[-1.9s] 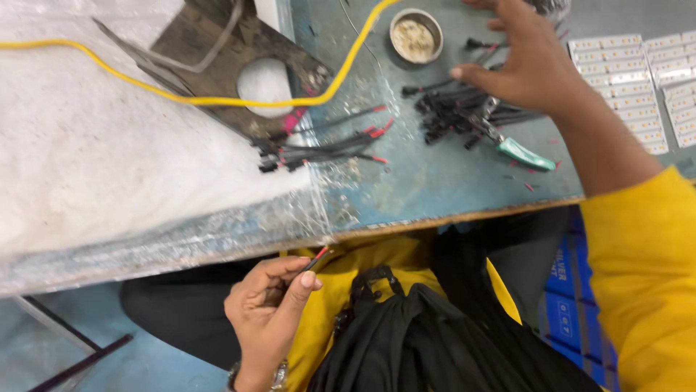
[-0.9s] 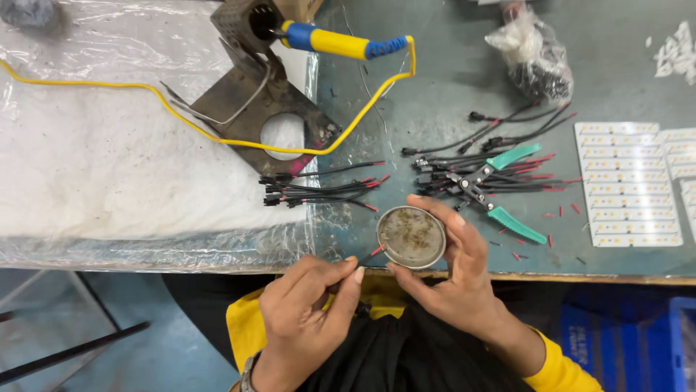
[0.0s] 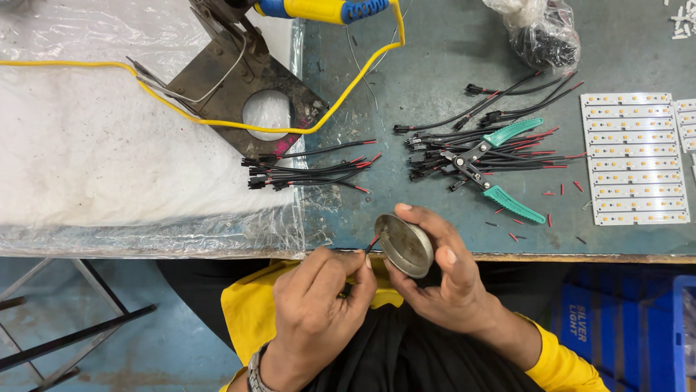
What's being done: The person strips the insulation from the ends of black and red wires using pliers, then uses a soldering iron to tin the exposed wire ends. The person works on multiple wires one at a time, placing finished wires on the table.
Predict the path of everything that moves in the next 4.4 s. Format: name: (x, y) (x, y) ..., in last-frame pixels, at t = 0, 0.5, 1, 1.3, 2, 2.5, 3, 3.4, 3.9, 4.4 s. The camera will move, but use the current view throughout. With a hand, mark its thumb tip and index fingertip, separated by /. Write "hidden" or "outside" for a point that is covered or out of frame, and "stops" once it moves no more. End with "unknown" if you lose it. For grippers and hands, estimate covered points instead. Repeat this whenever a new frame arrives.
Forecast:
round metal flux tin: (403, 245) (400, 248) (399, 238) (399, 235) (403, 218) (355, 203) (355, 193) stops
yellow and blue soldering iron: (272, 5) (272, 5) (272, 5) (272, 5) (272, 5) (272, 5) (317, 8) (479, 54) (494, 156) (483, 152)
black and red connector wire: (359, 258) (360, 257) (359, 246) (361, 242) (358, 239) (294, 240) (238, 262) (259, 238) (346, 188) (342, 178)
left hand: (363, 258)/(358, 258) (364, 257)/(358, 259) (363, 248)/(356, 247) (362, 243)/(356, 247) (359, 243)/(350, 239) (297, 241)/(294, 233) (241, 268)/(240, 258) (265, 246)/(259, 241) (355, 194)/(348, 190) (349, 185)/(345, 181)
right hand: (389, 260)/(445, 252) (387, 263)/(433, 256) (386, 253)/(432, 238) (386, 254)/(431, 235) (387, 245)/(437, 196) (358, 236)/(370, 160) (291, 22)/(308, 20) (542, 48)/(503, 44) (531, 146)/(503, 150) (518, 142)/(489, 143)

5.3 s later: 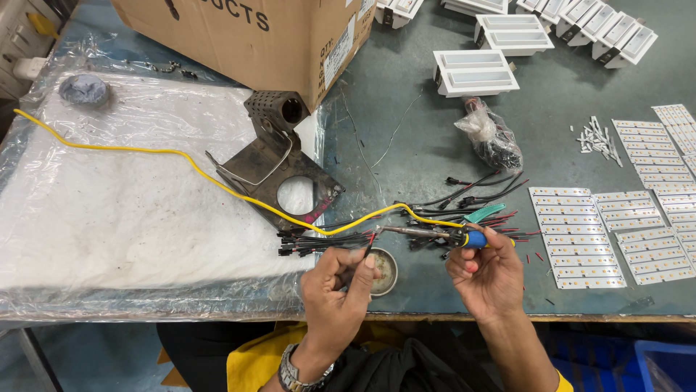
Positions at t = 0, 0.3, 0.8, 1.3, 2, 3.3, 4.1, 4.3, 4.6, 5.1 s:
yellow and blue soldering iron: (472, 238) (471, 231) (467, 203) (465, 227) (461, 227) (461, 224) (482, 211) (482, 211) (486, 207) (496, 210)
black and red connector wire: (364, 257) (356, 257) (339, 243) (356, 253) (352, 245) (353, 241) (233, 262) (216, 252) (209, 260) (209, 260)
left hand: (370, 262)/(367, 258) (367, 260)/(364, 257) (344, 242)/(340, 238) (357, 263)/(355, 255) (355, 252)/(354, 249) (353, 249)/(355, 246) (263, 252)/(262, 247) (238, 242)/(235, 232) (351, 245)/(348, 237) (354, 239)/(351, 233)
right hand: (492, 230)/(471, 231) (493, 225)/(472, 229) (471, 184)/(457, 210) (485, 217)/(466, 217) (478, 218)/(458, 218) (478, 216)/(457, 215) (501, 206)/(480, 203) (501, 208)/(480, 203) (503, 203)/(484, 196) (511, 208)/(492, 205)

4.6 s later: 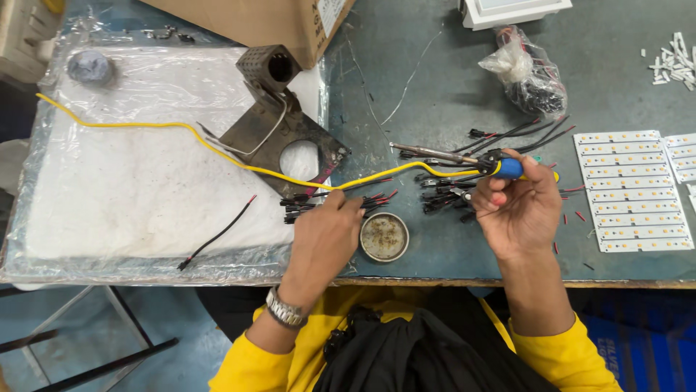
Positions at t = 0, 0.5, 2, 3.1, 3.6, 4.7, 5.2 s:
yellow and blue soldering iron: (506, 169) (517, 173) (501, 187) stops
black and red connector wire: hidden (365, 204) (394, 288) (363, 242) (364, 243) (367, 241) (350, 256)
left hand: (361, 214)/(358, 205) (360, 209)/(357, 203) (402, 290)/(399, 282) (365, 244)/(362, 239) (367, 245)/(364, 238) (370, 243)/(367, 239) (358, 254)/(354, 250)
right hand: (532, 162)/(507, 155) (543, 165)/(519, 164) (536, 186)/(508, 175) stops

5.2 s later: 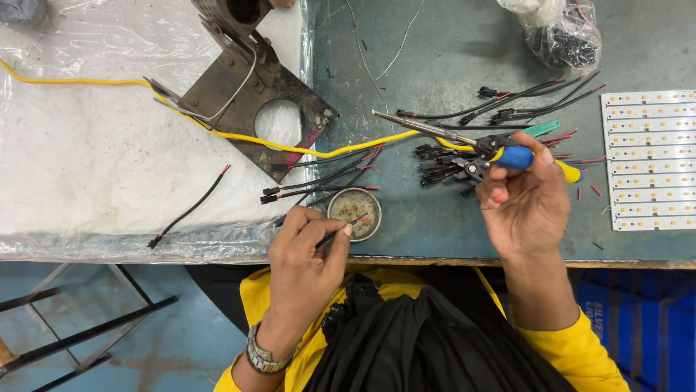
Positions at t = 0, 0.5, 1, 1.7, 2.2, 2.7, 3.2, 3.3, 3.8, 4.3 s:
yellow and blue soldering iron: (512, 157) (515, 160) (516, 161) (510, 174) (510, 170) stops
black and red connector wire: (337, 232) (345, 218) (339, 227) (325, 239) (345, 210) (346, 205) (346, 205) (346, 205) (341, 211) (331, 212)
left hand: (345, 231)/(341, 226) (351, 218)/(348, 213) (349, 224)/(343, 220) (338, 240)/(330, 233) (357, 212)/(355, 206) (356, 206)/(356, 201) (357, 205)/(357, 198) (358, 205)/(358, 200) (349, 212)/(349, 211) (340, 215)/(335, 217)
right hand: (549, 157)/(520, 145) (550, 161)/(519, 147) (551, 161)/(520, 148) (543, 161)/(513, 162) (540, 159)/(511, 157) unknown

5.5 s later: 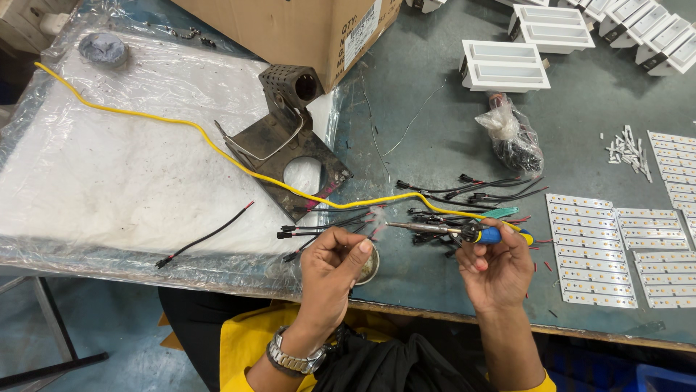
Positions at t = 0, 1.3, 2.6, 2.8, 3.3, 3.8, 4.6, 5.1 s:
black and red connector wire: (358, 248) (353, 254) (348, 265) (345, 272) (337, 262) (347, 249) (347, 250) (207, 231)
left hand: (365, 245)/(362, 247) (365, 255)/(362, 251) (352, 267)/(352, 259) (349, 274)/(348, 264) (345, 265)/(343, 254) (358, 251)/(356, 242) (359, 250)/(359, 240) (227, 217)/(222, 212)

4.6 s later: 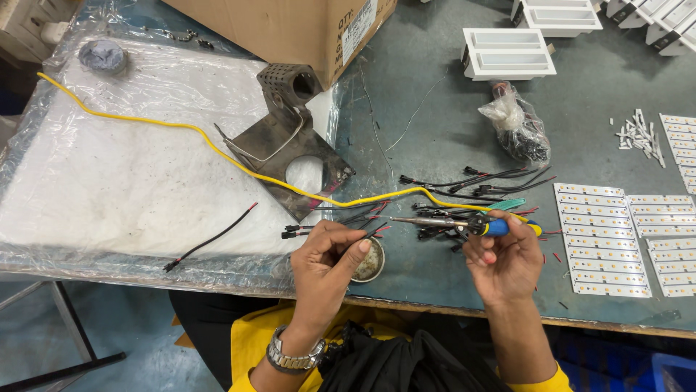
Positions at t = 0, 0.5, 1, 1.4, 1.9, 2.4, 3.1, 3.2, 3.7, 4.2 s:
yellow and blue soldering iron: (495, 228) (502, 214) (507, 217) (510, 223) (510, 224) (512, 227) stops
black and red connector wire: (352, 245) (214, 233) (208, 234) stops
black and red connector wire: hidden hidden hidden (351, 224) (352, 236) (344, 265) (350, 265) stops
left hand: (365, 245)/(364, 235) (233, 218)/(228, 214) (337, 228)/(335, 222) (350, 227)/(347, 224) (351, 248)/(352, 237) (347, 269)/(345, 261) (356, 269)/(352, 262) stops
right hand: (516, 220)/(495, 216) (523, 212)/(503, 208) (531, 212)/(510, 212) (533, 219)/(513, 217) (532, 218)/(511, 216) (535, 221)/(513, 220) stops

